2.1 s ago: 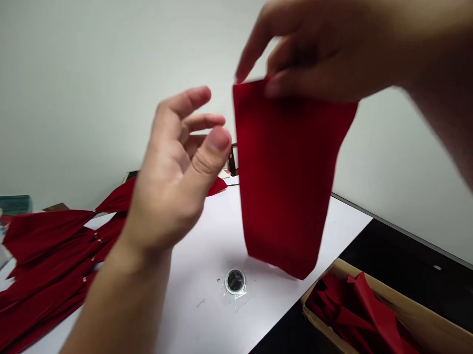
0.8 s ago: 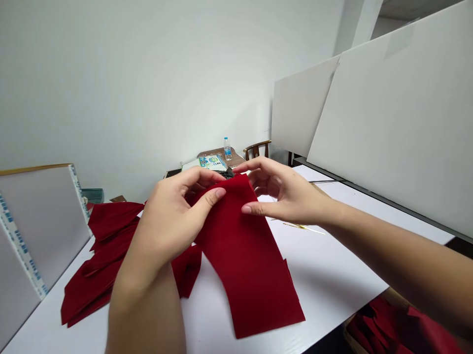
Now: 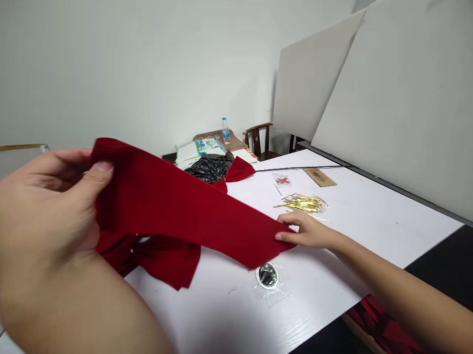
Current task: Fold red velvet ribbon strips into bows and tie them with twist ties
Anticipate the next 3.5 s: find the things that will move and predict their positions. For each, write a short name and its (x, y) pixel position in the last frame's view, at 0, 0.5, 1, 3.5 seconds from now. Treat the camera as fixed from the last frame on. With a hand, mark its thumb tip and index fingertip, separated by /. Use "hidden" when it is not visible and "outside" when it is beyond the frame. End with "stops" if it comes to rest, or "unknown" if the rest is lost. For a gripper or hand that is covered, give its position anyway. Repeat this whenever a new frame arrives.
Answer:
long red velvet ribbon strip with notched ends: (188, 206) (194, 214) (201, 226) (190, 207)
right hand: (276, 238)/(279, 238) (281, 188)/(283, 184) (278, 197)/(275, 198) (267, 196)/(263, 181)

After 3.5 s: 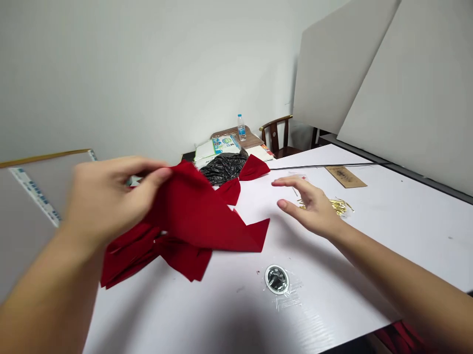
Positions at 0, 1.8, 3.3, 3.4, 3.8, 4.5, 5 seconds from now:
long red velvet ribbon strip with notched ends: (198, 208) (292, 339) hidden (258, 277) (269, 269) (263, 243) (262, 243)
left hand: (157, 171)/(159, 170) (294, 209)/(286, 201) unknown

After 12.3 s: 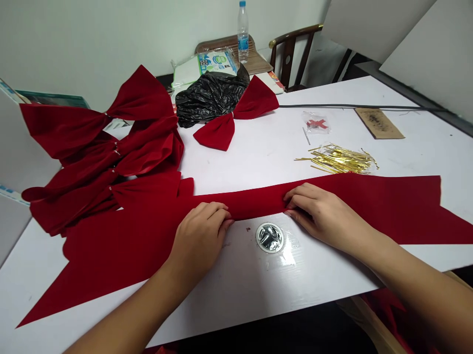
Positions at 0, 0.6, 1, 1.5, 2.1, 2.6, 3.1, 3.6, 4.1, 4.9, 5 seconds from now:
long red velvet ribbon strip with notched ends: (256, 203) (257, 203) (257, 202) (257, 205) (258, 205) (259, 206) (260, 210) (259, 209) (260, 209) (269, 207) (268, 207)
left hand: (228, 218)/(228, 220) (229, 219)/(229, 222) (230, 219)/(229, 222) (229, 218)/(229, 222) (230, 216)/(232, 218) (231, 218)/(232, 220) (232, 217)/(231, 219) (227, 219)/(229, 221) (231, 217)/(231, 219) (265, 210)/(263, 214) (267, 210)/(264, 215)
right hand: (290, 208)/(287, 209) (291, 208)/(292, 212) (291, 208)/(291, 210) (291, 207)/(302, 215) (289, 206)/(287, 208) (290, 207)/(289, 209) (292, 207)/(301, 214) (294, 207)/(305, 213) (292, 205)/(290, 205) (285, 219)/(285, 205) (274, 222)/(277, 207)

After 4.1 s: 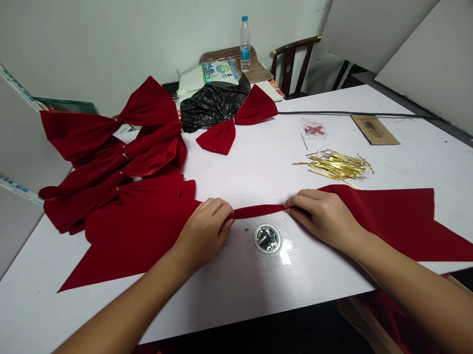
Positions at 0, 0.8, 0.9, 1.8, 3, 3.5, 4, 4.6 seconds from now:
long red velvet ribbon strip with notched ends: (259, 210) (267, 208) (266, 208) (265, 208) (272, 210) (275, 204) (276, 199) (277, 191)
small red velvet bow: (234, 121) (234, 121) (234, 121) (234, 121) (234, 121) (242, 112) (251, 134) (275, 182)
left hand: (231, 218)/(230, 220) (263, 211)/(261, 215) (265, 212)/(262, 216) (260, 212)/(261, 212) (287, 163)/(288, 160) (244, 120)/(246, 112) (250, 136)/(251, 133) (269, 187)/(275, 186)
right hand: (289, 207)/(287, 208) (282, 220)/(282, 207) (271, 223)/(275, 209) (271, 211)/(271, 209) (279, 206)/(277, 213) (287, 203)/(282, 211) (285, 197)/(282, 205) (287, 189)/(282, 191)

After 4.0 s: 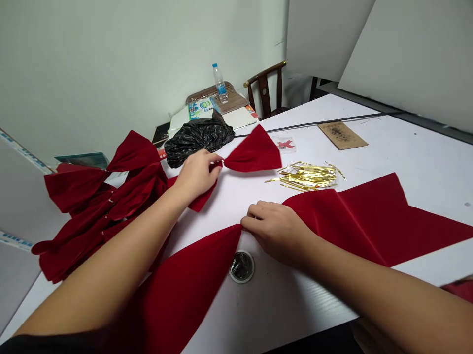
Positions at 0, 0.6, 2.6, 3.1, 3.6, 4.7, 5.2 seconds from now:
long red velvet ribbon strip with notched ends: (245, 225) (244, 216) (313, 134) hidden hidden outside (258, 18)
small red velvet bow: (223, 162) (242, 208) (310, 121) hidden hidden hidden hidden
left hand: (220, 166)/(222, 162) (235, 214)/(243, 211) (155, 192)/(157, 169) (222, 195)/(188, 170) (176, 172)/(165, 169) (212, 195)/(221, 195) (224, 196)/(222, 193)
right hand: (254, 221)/(252, 230) (251, 214)/(250, 216) (300, 149)/(307, 144) unknown

